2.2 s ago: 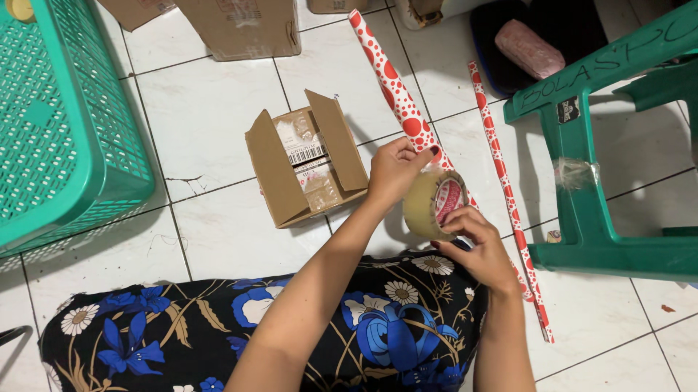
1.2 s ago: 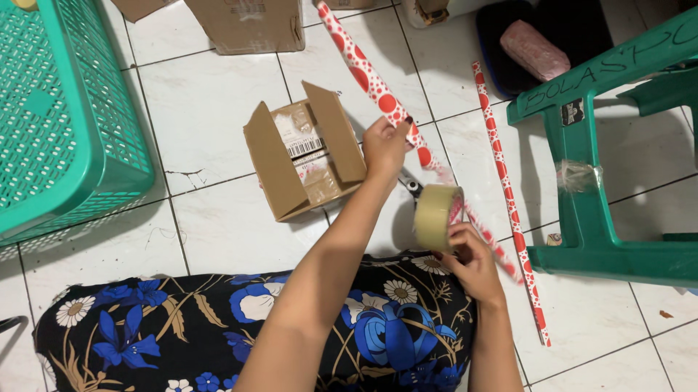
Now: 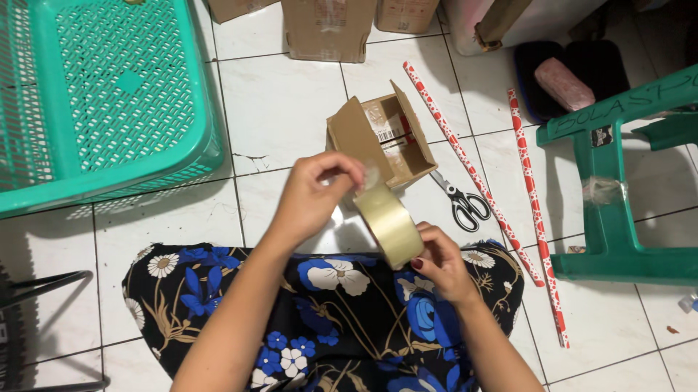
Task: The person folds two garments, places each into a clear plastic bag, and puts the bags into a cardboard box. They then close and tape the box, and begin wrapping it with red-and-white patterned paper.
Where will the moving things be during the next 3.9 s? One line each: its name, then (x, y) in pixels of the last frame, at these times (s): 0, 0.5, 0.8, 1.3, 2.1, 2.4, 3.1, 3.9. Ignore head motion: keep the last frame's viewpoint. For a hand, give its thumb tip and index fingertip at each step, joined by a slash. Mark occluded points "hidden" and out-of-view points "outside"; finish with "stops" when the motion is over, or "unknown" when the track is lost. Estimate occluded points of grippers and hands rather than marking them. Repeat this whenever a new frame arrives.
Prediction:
roll of clear packing tape: (388, 225) (379, 240) (373, 237) (333, 207) (308, 191) (352, 190) (367, 152) (363, 150)
small cardboard box with red fragile tape: (382, 142) (382, 142) (382, 142) (370, 145) (335, 134) (329, 127) (322, 144) (322, 144)
left hand: (356, 180)/(362, 178) (323, 211)/(334, 199) (334, 221)/(335, 217) (314, 222)/(325, 217) (291, 177)/(304, 157) (351, 145)/(358, 145) (352, 99)/(357, 100) (306, 81)/(312, 82)
right hand: (414, 262)/(413, 244) (423, 241)/(404, 229) (404, 226)/(384, 223) (364, 167)/(395, 126) (355, 163)/(351, 156) (357, 208)/(359, 166) (365, 200)/(365, 176) (381, 135)/(380, 153)

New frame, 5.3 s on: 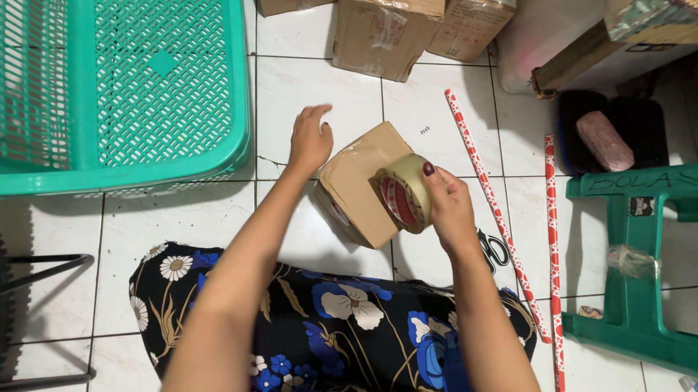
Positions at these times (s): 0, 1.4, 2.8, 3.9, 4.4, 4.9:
roll of clear packing tape: (405, 194) (439, 273) (357, 220) (340, 215) (336, 206) (326, 220)
small cardboard box with red fragile tape: (365, 183) (387, 204) (368, 147) (370, 135) stops
black-and-white scissors: (490, 246) (490, 246) (490, 246) (471, 235) (422, 219) (400, 212)
left hand: (331, 128)/(331, 105) (362, 226)/(387, 151) (337, 185)/(380, 171) (348, 191)/(329, 180) (344, 191)/(344, 180) (340, 201)/(339, 194)
right hand: (429, 168)/(408, 179) (444, 254)/(440, 259) (415, 210)/(412, 208) (472, 243)/(464, 224) (435, 241)/(426, 214) (404, 223)/(398, 205)

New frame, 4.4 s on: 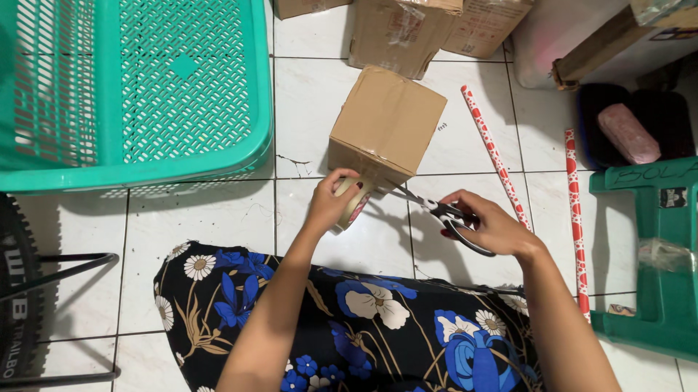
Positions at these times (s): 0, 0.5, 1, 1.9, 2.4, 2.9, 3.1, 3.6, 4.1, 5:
roll of clear packing tape: (351, 201) (341, 217) (312, 204) (289, 201) (305, 209) stops
small cardboard box with red fragile tape: (386, 128) (386, 128) (386, 128) (386, 128) (376, 130) (393, 166) (408, 185) (402, 158) (347, 124) (331, 119)
red-and-white dotted wrapping paper roll: (516, 204) (516, 204) (516, 204) (516, 204) (516, 204) (516, 204) (516, 204) (517, 214) (509, 203) (447, 190)
black-and-white scissors: (438, 210) (416, 206) (423, 250) stops
left hand: (359, 187)/(358, 176) (354, 198)/(354, 191) (320, 189)/(316, 183) (322, 203)/(316, 190) (377, 184)/(312, 119) (407, 220)/(412, 192) (431, 234)/(459, 216) (413, 207)/(445, 185) (385, 173)/(383, 142) (430, 191)/(430, 180)
right hand: (451, 233)/(441, 207) (419, 217)/(413, 199) (410, 216)/(409, 196) (366, 176)/(359, 165) (424, 113)/(420, 110) (454, 156)/(444, 150) (462, 182)/(441, 184) (515, 214)/(532, 203) (505, 203)/(506, 198) (481, 221)/(481, 212)

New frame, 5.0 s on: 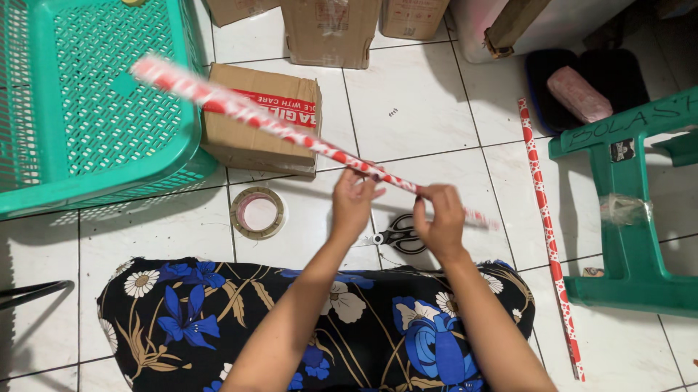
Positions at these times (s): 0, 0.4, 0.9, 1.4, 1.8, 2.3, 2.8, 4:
red-and-white dotted wrapping paper roll: (376, 173) (331, 154) (360, 171) (342, 157) (344, 165) (334, 162) (332, 165) (322, 172)
left hand: (373, 178)/(372, 166) (328, 157)/(328, 149) (343, 163)/(354, 160) (343, 168)/(351, 160) (346, 169)/(354, 160) (339, 167)/(338, 158) (330, 164)/(339, 161) (336, 186)/(337, 159)
right hand: (422, 200)/(421, 192) (411, 238)/(399, 215) (381, 178)/(378, 167) (369, 171)/(365, 158) (375, 169)/(368, 161) (370, 185)/(357, 166) (374, 179)/(363, 173) (367, 171)/(356, 173)

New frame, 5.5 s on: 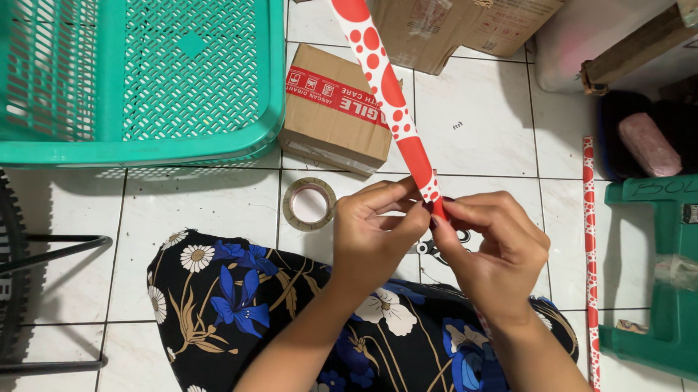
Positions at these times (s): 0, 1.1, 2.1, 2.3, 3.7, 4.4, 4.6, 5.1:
red-and-white dotted wrapping paper roll: (433, 200) (423, 184) (416, 169) stops
left hand: (424, 208)/(432, 183) (405, 187)/(414, 165) (407, 169)/(408, 151) (409, 172)/(410, 150) (404, 176)/(401, 176) (400, 169)/(401, 166) (400, 169)/(395, 173) (400, 178)/(399, 175)
right hand: (436, 218)/(446, 201) (428, 197)/(432, 179) (419, 176)/(424, 162) (420, 176)/(425, 162) (417, 179)/(420, 162) (413, 176)/(423, 166) (409, 177)/(420, 167) (416, 180)/(416, 165)

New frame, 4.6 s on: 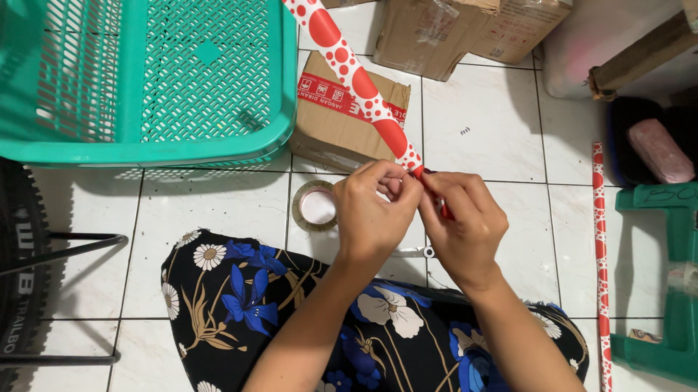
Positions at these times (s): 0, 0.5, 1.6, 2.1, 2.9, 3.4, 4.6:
small cardboard box with red fragile tape: (350, 112) (350, 112) (350, 112) (350, 112) (350, 112) (350, 108) (509, 157)
red-and-white dotted wrapping paper roll: (420, 173) (421, 178) (424, 188) (420, 186) (368, 169) (348, 163) (384, 191)
left hand: (410, 176)/(405, 180) (410, 185)/(409, 181) (403, 189)/(409, 182) (401, 177)/(412, 164) (362, 156)/(359, 142) (343, 156)/(343, 142) (392, 164)/(388, 163)
right hand: (419, 184)/(429, 174) (426, 187)/(425, 173) (436, 185)/(424, 177) (429, 183)/(420, 173) (421, 172)/(415, 159) (365, 169)/(366, 85) (398, 197)/(412, 170)

